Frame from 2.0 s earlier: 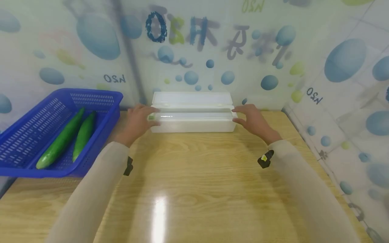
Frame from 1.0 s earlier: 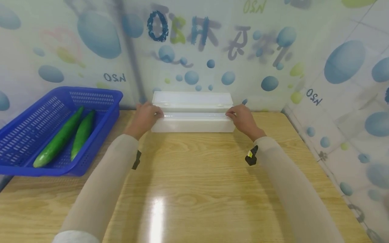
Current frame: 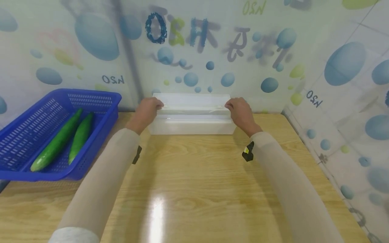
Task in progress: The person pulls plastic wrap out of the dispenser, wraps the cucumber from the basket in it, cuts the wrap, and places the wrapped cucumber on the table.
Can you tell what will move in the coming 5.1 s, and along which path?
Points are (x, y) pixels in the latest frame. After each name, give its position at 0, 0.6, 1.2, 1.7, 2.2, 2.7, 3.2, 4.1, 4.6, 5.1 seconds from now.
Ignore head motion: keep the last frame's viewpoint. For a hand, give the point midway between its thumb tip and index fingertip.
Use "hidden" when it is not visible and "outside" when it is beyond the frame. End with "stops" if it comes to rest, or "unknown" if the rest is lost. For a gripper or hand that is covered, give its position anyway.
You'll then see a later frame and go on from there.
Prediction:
clear plastic wrap sheet: (194, 112) (193, 110) (194, 106) (194, 103) (194, 98) (195, 94) (196, 92) (197, 108) (197, 136) (195, 153)
left hand: (157, 107) (152, 102) (151, 93) (149, 84) (147, 75) (146, 65) (145, 57) (136, 89) (135, 150) (144, 180)
right hand: (223, 107) (226, 99) (228, 92) (231, 84) (234, 75) (237, 66) (242, 61) (254, 96) (248, 149) (234, 177)

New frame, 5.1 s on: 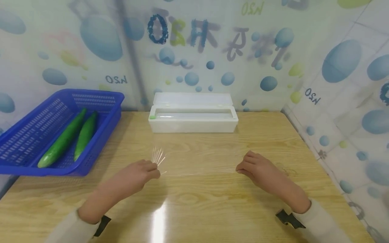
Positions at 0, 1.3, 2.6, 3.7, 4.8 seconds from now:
left hand: (147, 175) (148, 183) (116, 150) (82, 113) (84, 131)
right hand: (234, 172) (231, 176) (230, 183) stops

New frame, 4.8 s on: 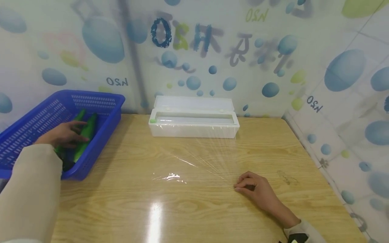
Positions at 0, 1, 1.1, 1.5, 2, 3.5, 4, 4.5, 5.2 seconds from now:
green cucumber: (85, 137) (84, 134) (82, 129) (87, 110) (124, 107) (195, 154) (197, 161) stops
left hand: (83, 132) (82, 127) (80, 122) (90, 100) (124, 102) (195, 154) (195, 159) (196, 161) (154, 176)

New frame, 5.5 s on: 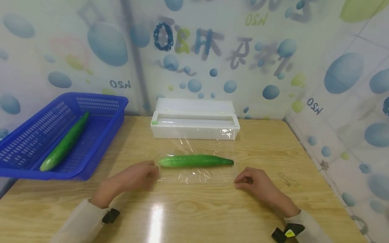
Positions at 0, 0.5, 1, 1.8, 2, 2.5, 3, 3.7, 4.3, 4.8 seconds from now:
clear plastic wrap sheet: (196, 157) (196, 157) (196, 153) (196, 149) (196, 148) (196, 149) (195, 148) (196, 148) (195, 145) (196, 143)
left hand: (150, 184) (150, 181) (150, 172) (156, 156) (160, 157) (160, 158) (159, 158) (162, 157) (160, 155) (160, 153)
right hand: (232, 184) (232, 182) (233, 172) (229, 160) (230, 159) (228, 160) (225, 167) (225, 166) (226, 161) (226, 155)

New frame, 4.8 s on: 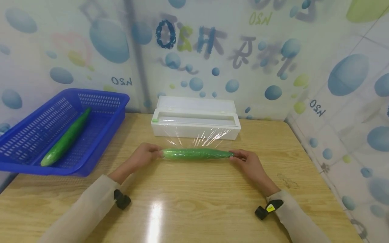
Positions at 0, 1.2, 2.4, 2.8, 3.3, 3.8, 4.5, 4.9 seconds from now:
green cucumber: (197, 154) (197, 147) (197, 143) (197, 143) (197, 143) (196, 144) stops
left hand: (160, 152) (160, 146) (161, 139) (162, 140) (163, 141) (151, 132) (157, 118) (157, 119)
right hand: (226, 155) (227, 146) (227, 143) (226, 144) (226, 145) (227, 143) (227, 137) (190, 124)

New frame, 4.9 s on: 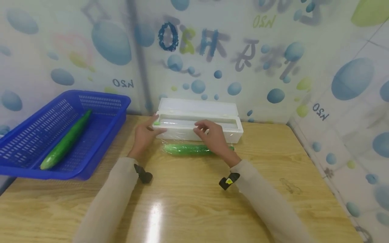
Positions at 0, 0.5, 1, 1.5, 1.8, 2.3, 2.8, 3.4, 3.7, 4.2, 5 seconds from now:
small green slide cutter: (156, 123) (156, 123) (156, 123) (158, 124) (160, 124) (161, 123) (163, 123) (165, 124) (166, 124) (168, 124) (173, 124)
right hand: (192, 127) (165, 123) (155, 123) (157, 124) (159, 124) (161, 125) (164, 125) (167, 125) (168, 126) (170, 126) (174, 125)

